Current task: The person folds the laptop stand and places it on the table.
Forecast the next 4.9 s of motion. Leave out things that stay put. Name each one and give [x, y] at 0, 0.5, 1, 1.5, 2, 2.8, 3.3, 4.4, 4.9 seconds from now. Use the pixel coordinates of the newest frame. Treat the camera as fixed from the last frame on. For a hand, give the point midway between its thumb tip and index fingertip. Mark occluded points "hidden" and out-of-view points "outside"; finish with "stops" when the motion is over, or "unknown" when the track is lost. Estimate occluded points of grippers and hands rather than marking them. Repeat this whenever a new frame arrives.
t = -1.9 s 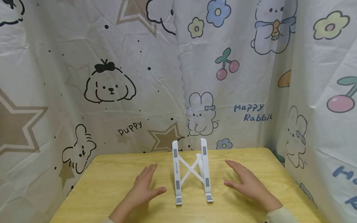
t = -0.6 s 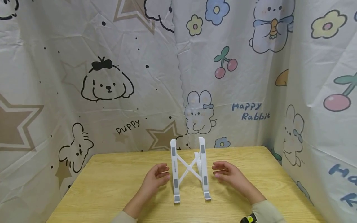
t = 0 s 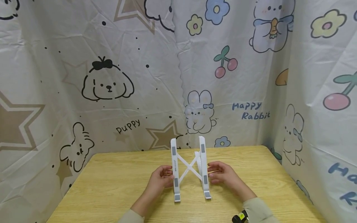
left hand: [173, 170] [174, 170] [175, 172] [176, 172] [176, 171] [180, 170] [182, 169] [183, 172] [183, 185]
right hand: [208, 168] [205, 170] [205, 170] [204, 170] [202, 171] [197, 172] [196, 171] [193, 169] [194, 140]

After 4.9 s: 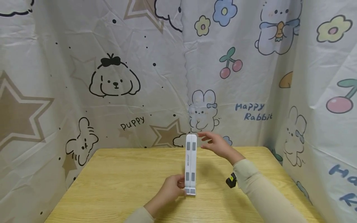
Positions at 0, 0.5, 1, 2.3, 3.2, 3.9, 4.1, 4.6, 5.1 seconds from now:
white folding laptop stand: [191, 165] [192, 164] [198, 165] [204, 167] [208, 169] stops
left hand: [186, 183] [187, 185] [186, 181] [190, 184] [197, 170] [217, 150] [218, 151] [216, 147] [215, 148]
right hand: [198, 139] [195, 137] [205, 139] [212, 143] [223, 148] [229, 170] [229, 171] [231, 177] [231, 177]

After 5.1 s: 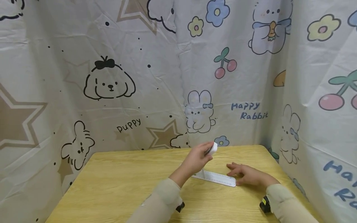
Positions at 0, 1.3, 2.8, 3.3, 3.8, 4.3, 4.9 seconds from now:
white folding laptop stand: [206, 170] [203, 172] [192, 174] stops
left hand: [211, 148] [205, 149] [192, 151] [187, 154] [185, 161] [187, 169] [187, 172]
right hand: [228, 177] [214, 184] [198, 185] [199, 170] [196, 166] [194, 167] [194, 170]

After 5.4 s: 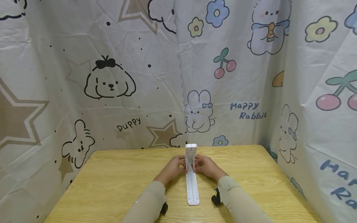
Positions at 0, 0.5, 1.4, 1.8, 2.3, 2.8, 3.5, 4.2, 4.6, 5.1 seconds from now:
left hand: [186, 169] [187, 166] [186, 161] [187, 155] [187, 157] [187, 158] [186, 159] [188, 164] [188, 167] [187, 169]
right hand: [194, 167] [193, 165] [193, 162] [192, 154] [191, 155] [192, 157] [192, 159] [191, 164] [191, 167] [192, 169]

